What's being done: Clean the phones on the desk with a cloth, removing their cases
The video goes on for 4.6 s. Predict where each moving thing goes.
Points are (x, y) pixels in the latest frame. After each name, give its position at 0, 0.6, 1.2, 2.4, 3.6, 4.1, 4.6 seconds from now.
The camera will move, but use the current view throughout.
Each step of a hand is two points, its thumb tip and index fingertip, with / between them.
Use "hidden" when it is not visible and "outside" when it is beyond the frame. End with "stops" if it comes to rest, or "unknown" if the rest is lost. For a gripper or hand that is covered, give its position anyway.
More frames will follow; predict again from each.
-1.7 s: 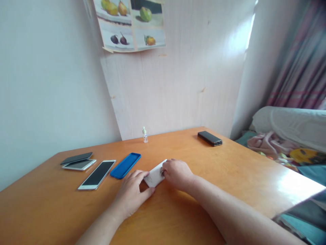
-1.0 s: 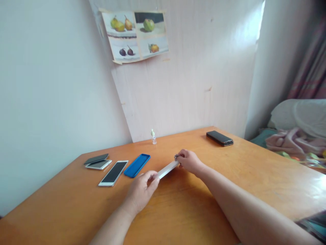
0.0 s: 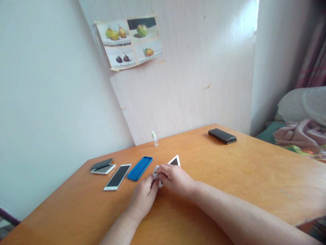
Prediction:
white smartphone: (170, 165) (170, 166) (170, 166) (168, 171) (168, 171) (167, 172) (165, 175)
small grey cloth: (156, 172) (158, 170) (156, 175) (158, 171) (180, 162) (178, 165) (174, 166)
left hand: (158, 180)/(161, 181) (158, 179)/(160, 183) (158, 179)/(161, 181) (159, 179)/(160, 184) (159, 179)/(160, 184) (158, 178)/(161, 173) (157, 180)/(158, 174)
right hand: (162, 174)/(157, 175) (163, 172)/(160, 174) (162, 177)/(157, 180) (165, 171)/(159, 171) (179, 162)/(182, 168) (178, 158)/(182, 164) (178, 165)/(179, 166)

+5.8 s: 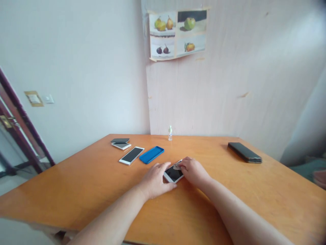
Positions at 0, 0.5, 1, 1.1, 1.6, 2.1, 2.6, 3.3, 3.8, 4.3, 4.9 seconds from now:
white smartphone: (175, 173) (175, 173) (174, 172) (176, 170) (176, 169) (174, 171) (176, 171) (177, 170) (178, 169) stops
small grey cloth: (177, 166) (180, 165) (175, 168) (174, 169) (168, 173) (176, 169) (180, 171) (165, 176) (163, 173) stops
left hand: (175, 186)/(172, 165) (174, 186)/(168, 159) (175, 187)/(166, 156) (175, 185)/(166, 155) (174, 183)/(167, 156) (172, 185)/(168, 163) (169, 183)/(167, 167) (169, 182)/(167, 166) (170, 183)/(167, 165) (173, 183)/(166, 161) (171, 182)/(164, 157)
right hand: (182, 168)/(179, 171) (178, 166)/(179, 169) (175, 170)/(174, 168) (171, 175)/(167, 174) (171, 177)/(169, 176) (175, 174)/(175, 172) (178, 178)/(178, 173) (170, 187)/(165, 180) (168, 184)/(163, 178) (168, 179)/(164, 174) (167, 177)/(163, 173)

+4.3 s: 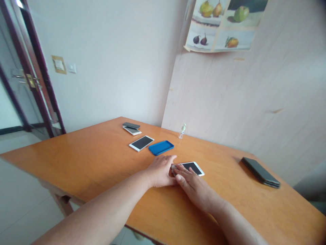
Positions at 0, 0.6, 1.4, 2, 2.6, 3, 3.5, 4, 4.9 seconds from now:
small grey cloth: (173, 167) (172, 168) (191, 166) (192, 166) (191, 168) (198, 169) (196, 169) (188, 168) (172, 166)
right hand: (179, 176)/(173, 170) (178, 174)/(171, 168) (189, 170)/(188, 164) (189, 171)/(187, 166) (187, 178)/(187, 175) (193, 175)/(192, 178) (192, 175)/(191, 178) (190, 173)/(186, 172) (178, 175)/(171, 168)

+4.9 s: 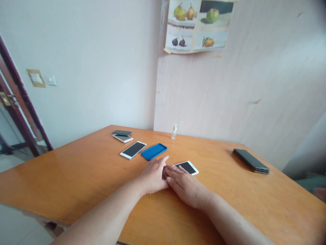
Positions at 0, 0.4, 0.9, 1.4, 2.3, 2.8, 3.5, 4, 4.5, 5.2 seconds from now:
small grey cloth: (165, 170) (189, 169) hidden hidden hidden (171, 170) (179, 168) (184, 166) (178, 175) (186, 170)
left hand: (170, 181)/(169, 158) (173, 184)/(169, 158) (172, 183)/(170, 159) (171, 181)/(169, 159) (171, 181)/(168, 159) (174, 179)/(169, 161) (177, 180)/(169, 164) (177, 180)/(171, 165) (176, 180)/(172, 168) (174, 180)/(172, 169)
right hand: (171, 178)/(164, 172) (188, 172)/(188, 175) (184, 168)/(181, 167) (182, 167)/(180, 166) (170, 178)/(166, 178) (176, 174)/(171, 173) (187, 167)/(186, 173) (185, 168)/(184, 173) (183, 183)/(176, 178) (188, 174)/(182, 173)

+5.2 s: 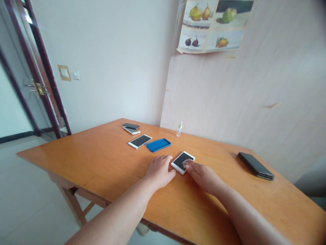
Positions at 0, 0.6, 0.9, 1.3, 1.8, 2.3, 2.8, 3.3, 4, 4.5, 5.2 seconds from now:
small grey cloth: (186, 164) (181, 169) (193, 174) (194, 175) (193, 165) (180, 168) (186, 163) (189, 162) (171, 167) (175, 165) (177, 164)
left hand: (174, 170)/(174, 161) (181, 177)/(175, 161) (176, 176)/(176, 162) (177, 176)/(175, 161) (178, 175)/(174, 158) (174, 175)/(172, 162) (174, 176)/(173, 163) (175, 176)/(175, 162) (177, 176)/(170, 153) stops
right hand: (187, 167)/(183, 167) (185, 171)/(183, 177) (197, 168)/(192, 167) (194, 170)/(190, 171) (198, 166)/(194, 166) (184, 172)/(178, 170) (187, 169)/(184, 163) (188, 167)/(187, 162) (177, 173)/(171, 165) (179, 170)/(175, 163) (181, 171)/(176, 164)

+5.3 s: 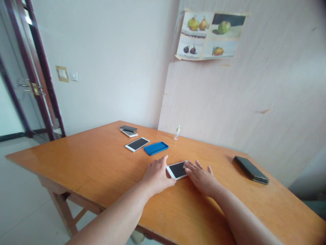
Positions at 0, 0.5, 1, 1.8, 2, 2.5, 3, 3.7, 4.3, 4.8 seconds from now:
small grey cloth: (185, 165) (188, 167) (184, 169) (185, 170) (176, 174) (173, 173) (176, 172) hidden hidden hidden
left hand: (174, 180)/(168, 157) (173, 180)/(168, 158) (174, 179)/(169, 162) (173, 179)/(170, 165) (172, 178)/(170, 165) (172, 179)/(170, 165) (171, 179)/(171, 166) (173, 179)/(171, 165) (172, 179)/(171, 163) (172, 178)/(170, 161)
right hand: (185, 171)/(182, 164) (187, 175)/(184, 167) (193, 184)/(182, 171) (196, 186)/(184, 171) (191, 189)/(176, 174) (190, 193)/(173, 175) (191, 189)/(177, 172) (179, 176)/(175, 169) (183, 169)/(180, 164) (178, 170)/(175, 164)

